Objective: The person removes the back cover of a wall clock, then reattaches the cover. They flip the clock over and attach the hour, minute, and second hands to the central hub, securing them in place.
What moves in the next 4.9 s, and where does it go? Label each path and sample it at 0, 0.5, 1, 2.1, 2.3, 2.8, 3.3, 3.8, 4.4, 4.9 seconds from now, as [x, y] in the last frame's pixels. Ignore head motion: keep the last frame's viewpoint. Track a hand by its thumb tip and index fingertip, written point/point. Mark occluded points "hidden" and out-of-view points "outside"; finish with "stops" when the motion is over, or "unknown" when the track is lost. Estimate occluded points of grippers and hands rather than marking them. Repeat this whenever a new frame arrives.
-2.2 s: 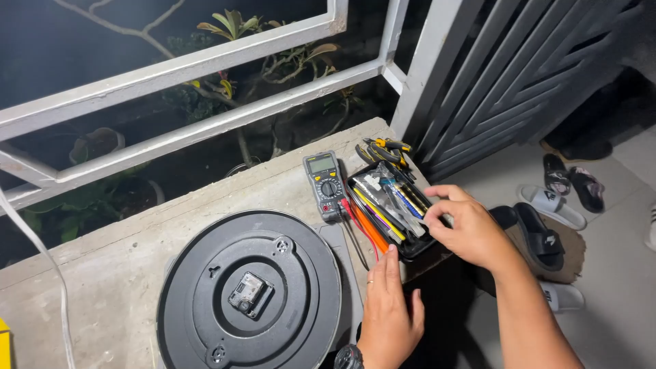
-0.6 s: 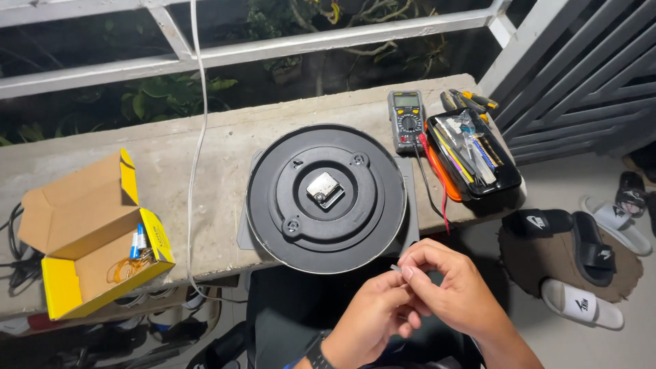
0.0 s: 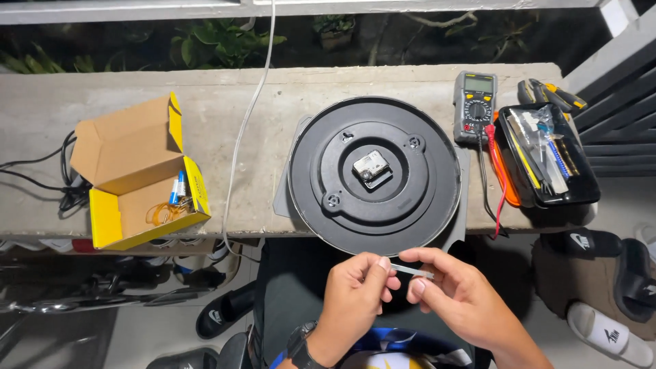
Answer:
thin metal pry tool: [410, 271] [419, 268] [448, 271] [445, 271] [430, 264] [385, 234] [350, 229] [327, 240] [322, 243] [333, 246]
left hand: [386, 260]/[397, 277] [389, 259]/[402, 286] [421, 276]/[423, 280] [422, 271]/[421, 287] [402, 260]/[405, 279] [291, 236]/[291, 250] [307, 235]/[309, 243] [321, 231]/[318, 239] [323, 233]/[318, 225] [325, 231]/[322, 240]
right hand: [414, 283]/[398, 260] [434, 271]/[430, 265] [464, 278]/[458, 271] [453, 268]/[436, 270] [440, 260]/[423, 262] [398, 225]/[388, 226] [345, 234]/[340, 232] [337, 241]/[331, 239] [335, 245]/[328, 246] [345, 246]/[338, 238]

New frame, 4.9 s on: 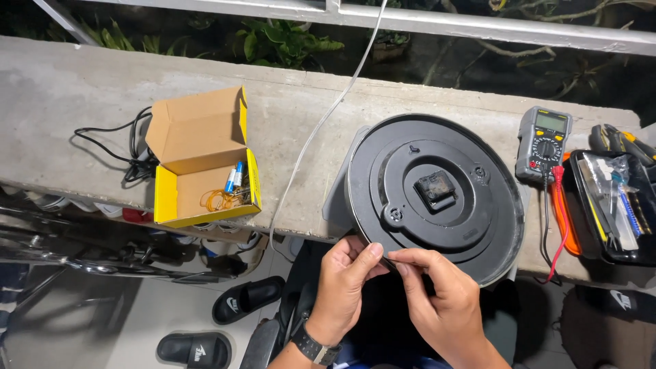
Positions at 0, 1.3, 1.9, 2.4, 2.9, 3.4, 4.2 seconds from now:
round black wall clock with white dial: [435, 197] [430, 194] [432, 191] [430, 187] [425, 184] [419, 186] [417, 186]
thin metal pry tool: [391, 262] [467, 284] hidden hidden [516, 252] [533, 225] [495, 239]
left hand: [378, 245]/[372, 253] [364, 239]/[367, 235] [363, 233]/[367, 227] [380, 246]/[364, 215] [393, 251]/[361, 208] [382, 253]/[354, 213] [376, 256]/[353, 212]
right hand: [403, 264]/[397, 255] [478, 282]/[468, 284] [475, 296]/[463, 292] [475, 294]/[466, 288] [537, 249]/[523, 246] [534, 224]/[530, 220] [508, 237]/[503, 238]

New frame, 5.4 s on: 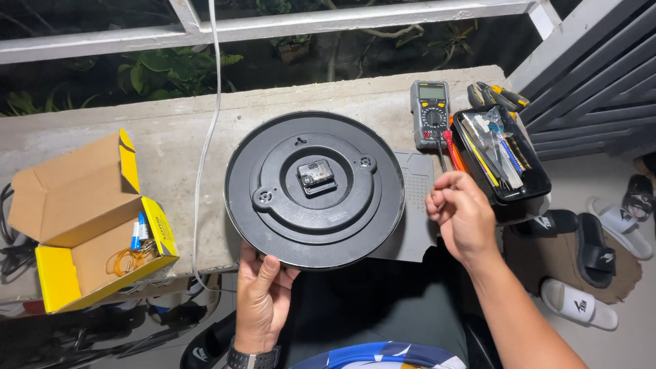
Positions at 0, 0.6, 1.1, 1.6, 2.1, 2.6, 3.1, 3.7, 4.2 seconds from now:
round black wall clock with white dial: [315, 188] [322, 194] [347, 201] [326, 193] [304, 187] [306, 189] [300, 187] stops
thin metal pry tool: [443, 201] hidden hidden hidden [444, 218] [388, 233] [396, 222] [375, 231] [375, 231]
left hand: [273, 255]/[258, 230] [253, 247]/[254, 218] [271, 251]/[281, 218] [339, 274]/[314, 247] [288, 263]/[272, 247] [273, 265]/[266, 244] [267, 260]/[255, 238] [275, 261]/[258, 240] [274, 260]/[261, 236]
right hand: [443, 199]/[440, 187] [407, 208]/[412, 215] [425, 236]/[443, 215] [390, 246]/[408, 221] [456, 211]/[457, 203] [388, 236]/[387, 227] [400, 226]/[402, 219] [382, 221]/[377, 221] [379, 219]/[373, 217]

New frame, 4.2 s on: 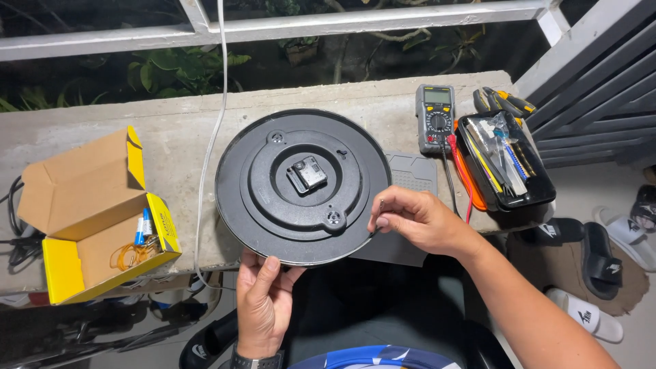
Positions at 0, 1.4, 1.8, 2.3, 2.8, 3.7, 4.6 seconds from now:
round black wall clock with white dial: [303, 184] [301, 185] [321, 192] [320, 195] [325, 192] [319, 198] [317, 199]
thin metal pry tool: [375, 232] hidden hidden [391, 255] hidden hidden hidden
left hand: [274, 258]/[262, 234] [264, 257]/[255, 233] [307, 270]/[294, 244] [360, 283]/[365, 253] [366, 273]/[364, 273] [340, 280]/[339, 286] [343, 273]/[336, 290]
right hand: [379, 220]/[374, 218] [407, 264]/[413, 249] [371, 244]/[371, 248] [379, 247]/[380, 268] [368, 265]/[366, 263] [360, 279]/[363, 271] [361, 282]/[374, 299]

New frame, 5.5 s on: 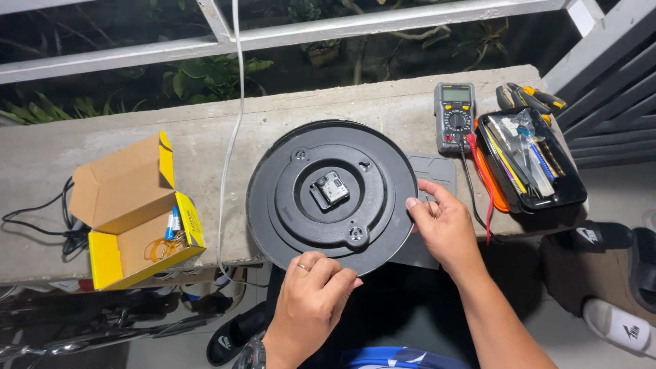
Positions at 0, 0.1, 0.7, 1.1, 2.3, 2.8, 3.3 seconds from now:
round black wall clock with white dial: [332, 196] [331, 197] [331, 197] [331, 196] [470, 157] [522, 142] [576, 150]
left hand: [356, 274]/[347, 282] [355, 278]/[345, 280] [265, 250]/[245, 230] [262, 251]/[241, 230] [287, 266]/[284, 251] [294, 265]/[300, 268] [299, 257]/[307, 261]
right hand: [411, 201]/[414, 185] [412, 201]/[414, 185] [415, 196]/[415, 177] [421, 193]/[420, 175] [495, 208]/[490, 206] [515, 213]/[504, 213] [514, 218]/[505, 215]

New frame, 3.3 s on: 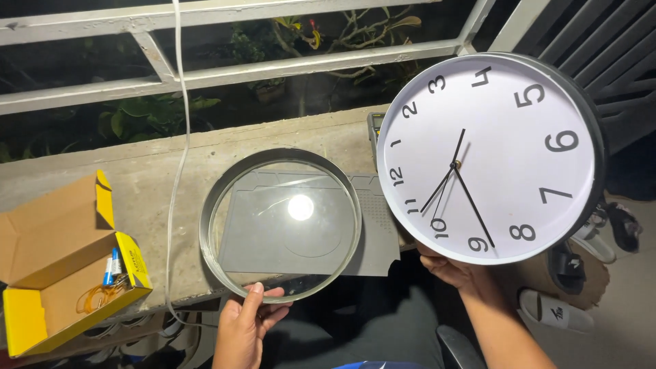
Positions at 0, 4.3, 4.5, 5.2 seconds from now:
round black wall clock with white dial: [482, 161] [370, 179] [366, 182] [307, 228]
round glass clock cover with metal rim: [281, 224] outside hidden hidden
left hand: [257, 285]/[266, 289] outside [133, 327]/[140, 317] [263, 279]/[255, 270]
right hand: [446, 223]/[439, 221] [345, 232]/[341, 218] [355, 230]/[351, 216] [386, 219]/[385, 199]

